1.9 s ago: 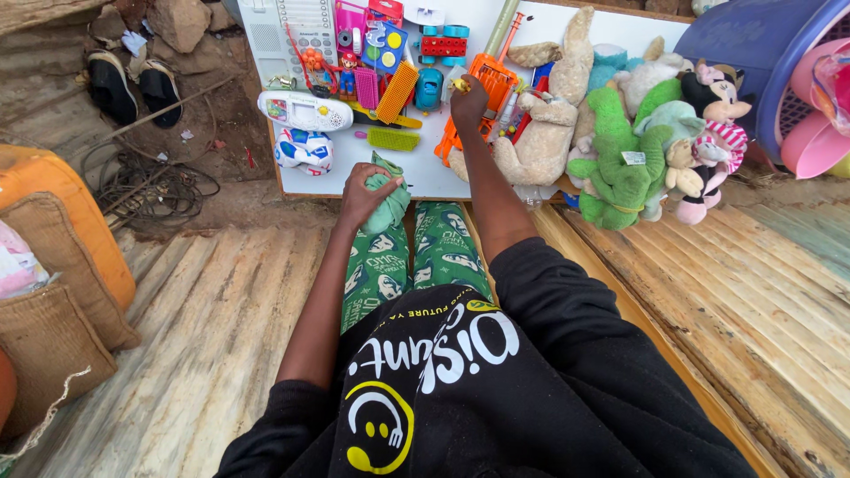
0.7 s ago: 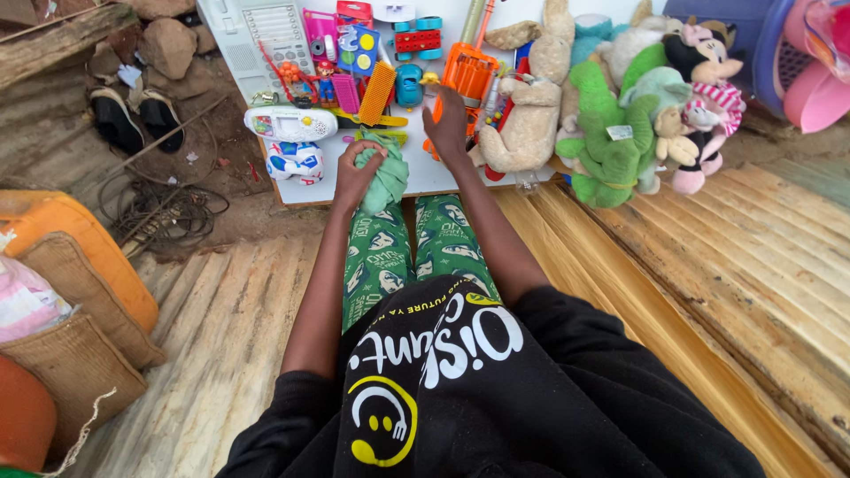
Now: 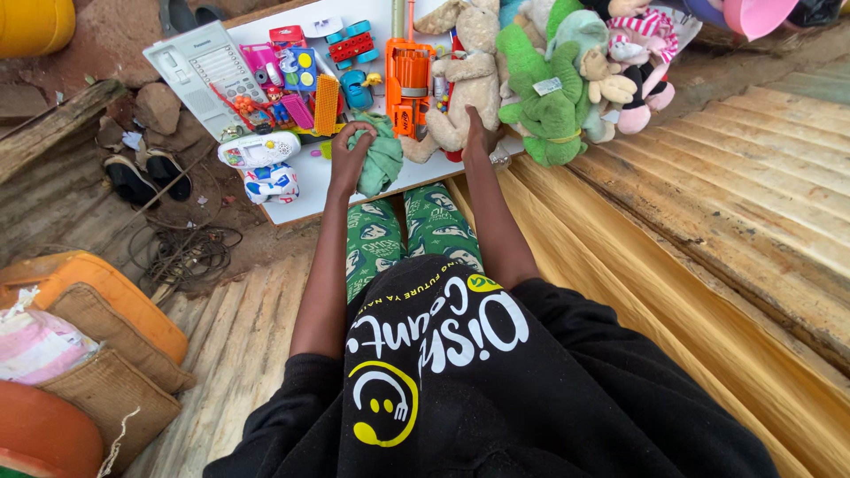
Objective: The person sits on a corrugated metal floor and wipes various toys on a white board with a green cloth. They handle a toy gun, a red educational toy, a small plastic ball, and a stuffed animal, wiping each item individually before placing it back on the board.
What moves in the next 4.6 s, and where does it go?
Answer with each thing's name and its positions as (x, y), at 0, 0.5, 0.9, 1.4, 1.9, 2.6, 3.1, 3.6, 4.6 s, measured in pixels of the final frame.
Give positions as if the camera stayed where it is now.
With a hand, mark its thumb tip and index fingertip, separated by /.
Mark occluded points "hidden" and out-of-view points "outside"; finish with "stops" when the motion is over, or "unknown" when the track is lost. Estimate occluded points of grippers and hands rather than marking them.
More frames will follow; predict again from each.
green cloth: (379, 155) (370, 162) (369, 164) (366, 163) (398, 168) (532, 180) (550, 179) (510, 192) (323, 196)
beige plush rabbit: (469, 82) (463, 84) (459, 89) (461, 101) (466, 120) (625, 101) (575, 67) (585, 69) (610, 64)
left hand: (371, 136)/(372, 136) (360, 147)/(361, 146) (360, 146)/(361, 144) (357, 142)/(358, 143) (396, 147)/(394, 135) (551, 162)/(556, 143) (569, 166)/(573, 138) (529, 175)/(531, 148) (304, 176)/(298, 163)
right hand: (468, 105)/(500, 129) (475, 111)/(501, 124) (476, 121)/(500, 131) (483, 138)/(498, 137) (503, 167)/(514, 153) (749, 110)/(748, 112) (651, 79)/(677, 45) (655, 100)/(733, 33) (445, 111)/(476, 99)

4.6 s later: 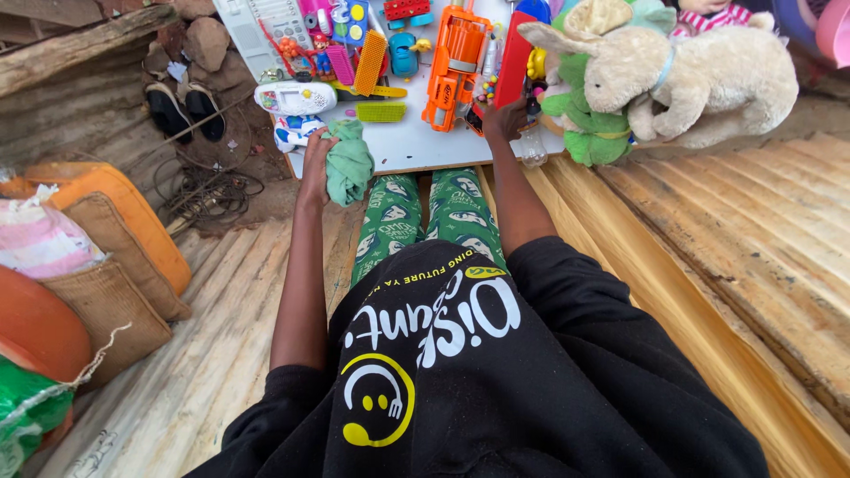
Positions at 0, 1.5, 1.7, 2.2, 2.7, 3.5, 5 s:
green cloth: (348, 162) (421, 144) (355, 164) (341, 163) (353, 121) (290, 131) (428, 179)
long red toy with animal pictures: (513, 64) (325, 123) (368, 77) (343, 77) (366, 108) (336, 162) (381, 150)
left hand: (333, 138)/(330, 123) (286, 121)/(327, 101) (337, 109)/(364, 85) (302, 93)/(351, 73) (313, 98)/(352, 76) (267, 117)/(304, 75) (368, 136)/(385, 130)
right hand: (490, 99)/(525, 92) (413, 147)/(439, 113) (362, 180)/(382, 123) (343, 193)/(360, 157) (357, 126)/(373, 63) (299, 147)/(300, 109) (410, 141)/(410, 124)

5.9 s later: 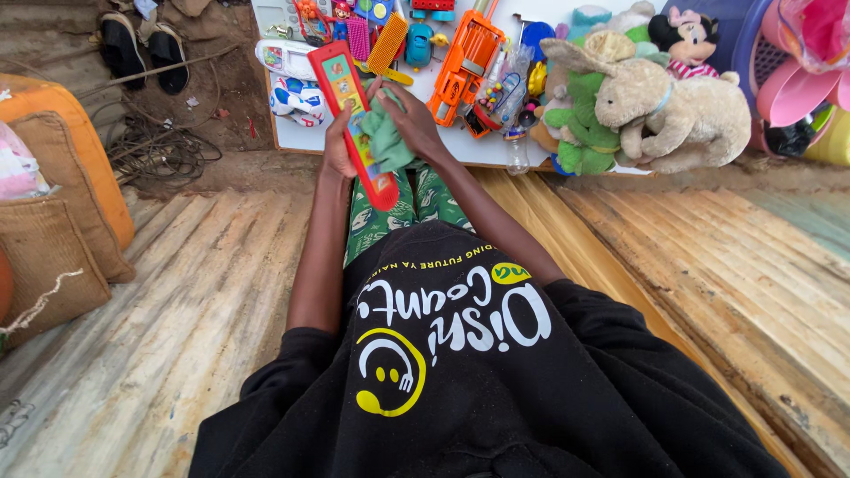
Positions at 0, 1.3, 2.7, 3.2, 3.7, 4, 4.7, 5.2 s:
green cloth: (388, 135) (396, 120) (388, 109) (386, 128) (371, 143) (364, 162) (361, 134) (359, 143)
long red toy with animal pictures: (353, 125) (362, 102) (370, 103) (371, 100) (377, 109) (359, 126) (370, 106) (344, 123)
small colorful bead maze toy: (497, 98) (493, 92) (410, 110) (411, 113) (405, 132) (393, 141) (395, 122) (410, 85)
left hand: (350, 106)/(369, 90) (376, 93)/(384, 85) (392, 97)/(381, 85) (401, 103)/(383, 81) (401, 132)/(380, 93) (388, 150)/(364, 108) (386, 128)/(362, 97) (369, 129)/(345, 107)
right hand: (381, 98)/(378, 88) (491, 103)/(490, 110) (408, 144)/(408, 142) (412, 134)/(420, 134) (393, 140)/(396, 92) (385, 159)/(381, 123) (391, 146)/(388, 117) (426, 117)/(409, 103)

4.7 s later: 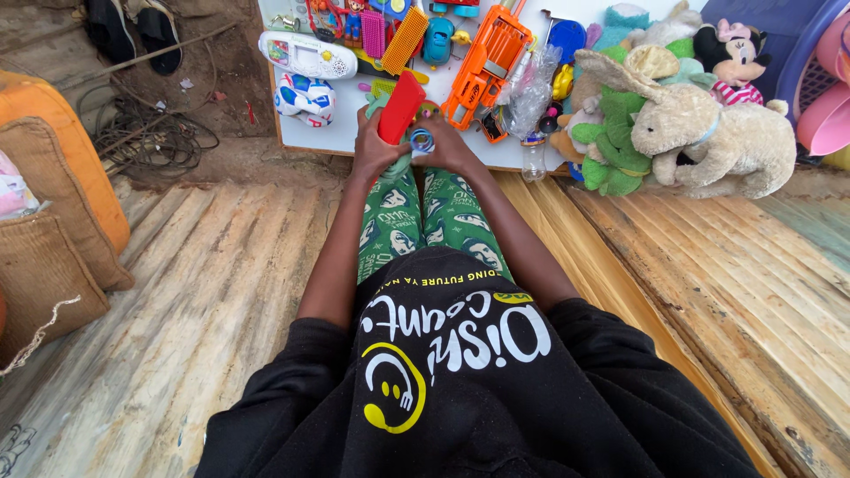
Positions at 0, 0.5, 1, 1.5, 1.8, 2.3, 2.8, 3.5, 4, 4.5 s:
green cloth: (385, 149) (382, 157) (388, 150) (392, 149) (391, 147) (392, 146) (406, 137) (428, 139) (426, 125) (425, 126)
long red toy with animal pictures: (396, 119) (367, 136) (371, 128) (372, 125) (371, 126) (370, 125) (375, 123) (402, 126) (395, 111) (394, 110)
small colorful bead maze toy: (421, 135) (435, 93) (440, 84) (438, 87) (435, 95) (439, 84) stops
left hand: (412, 143)/(388, 109) (395, 144)/(368, 118) (400, 134)/(375, 111) (402, 128)/(380, 108) (400, 129)/(380, 110) (399, 129)/(381, 108) (394, 122)/(394, 103) (423, 130)/(422, 110) (416, 114)/(414, 94) (415, 110)/(413, 91)
right hand: (414, 161)/(413, 129) (449, 126)/(433, 111) (448, 117)/(433, 99) (429, 105)/(434, 82) (427, 98)/(433, 83) (444, 99)/(440, 68) (433, 109)/(459, 80) (468, 74)/(502, 84) (461, 69)/(507, 74) (479, 72)/(519, 78)

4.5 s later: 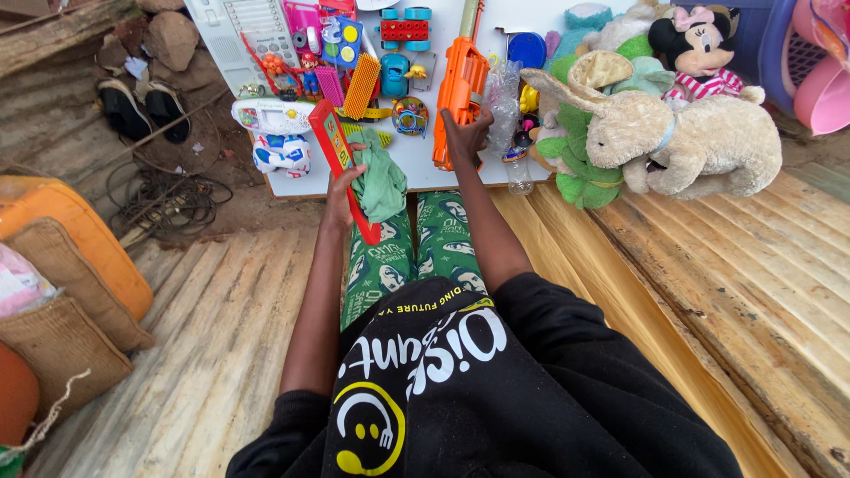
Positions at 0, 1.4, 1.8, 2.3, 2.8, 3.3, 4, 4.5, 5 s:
green cloth: (379, 179) (383, 190) (383, 200) (389, 197) (392, 194) (405, 189) (418, 170) (425, 171) (477, 146)
long red toy with animal pictures: (344, 170) (346, 181) (348, 188) (354, 186) (358, 185) (369, 179) (387, 177) (372, 178) (420, 103)
orange toy gun: (461, 82) (488, 155) (508, 142) (501, 143) (496, 142) (489, 143) (486, 130) stops
left hand: (363, 168)/(363, 147) (361, 180)/(362, 157) (367, 186)/(367, 164) (372, 183)/(372, 162) (377, 181)/(378, 162) (381, 174)/(394, 155) (377, 168)/(400, 159) (362, 168)/(385, 146) (432, 101)/(437, 101)
right hand: (444, 109)/(488, 106) (458, 185)/(500, 186) (473, 163)/(510, 170) (471, 159)/(508, 165) (470, 160)/(507, 166) (462, 163)/(506, 167) (435, 153)/(432, 144) (422, 156)/(426, 137) (479, 134)/(494, 125)

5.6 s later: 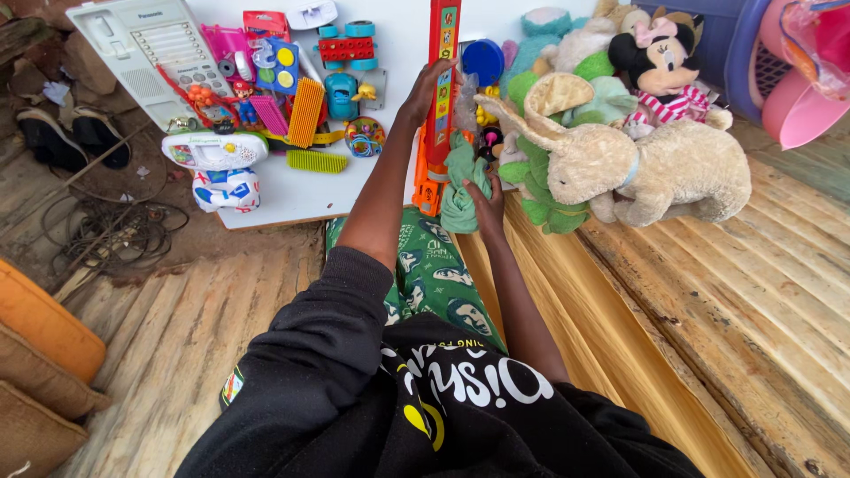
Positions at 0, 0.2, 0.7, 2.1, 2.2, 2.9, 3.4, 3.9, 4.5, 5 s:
green cloth: (464, 186) (463, 184) (464, 188) (417, 33) (411, 38) (418, 45) (429, 59) (407, 134) (400, 196) (454, 235)
long red toy with animal pictures: (442, 82) (429, 95) (402, 107) (187, 151) (184, 148) (189, 142) (194, 155) (208, 159) (205, 155) (194, 175)
orange toy gun: (430, 157) (424, 166) (400, 191) (333, 213) (337, 214) (334, 206) (333, 211) (340, 212) (343, 216) (346, 219)
left hand: (450, 60)/(456, 81) (433, 71)/(444, 90) (401, 80)/(417, 92) (141, 121)/(197, 102) (141, 119)/(196, 95) (145, 114)/(197, 96) (150, 126)/(206, 99) (170, 134)/(223, 105) (168, 123)/(231, 98) (123, 143)/(198, 120)
right hand: (467, 182)/(477, 175) (467, 181)/(475, 173) (469, 179)/(476, 170) (411, 62)/outside (412, 59)/outside (404, 89)/(424, 50) (419, 82)/(448, 50) (403, 177)/(407, 141) (402, 205)/(407, 187) (453, 219)/(453, 218)

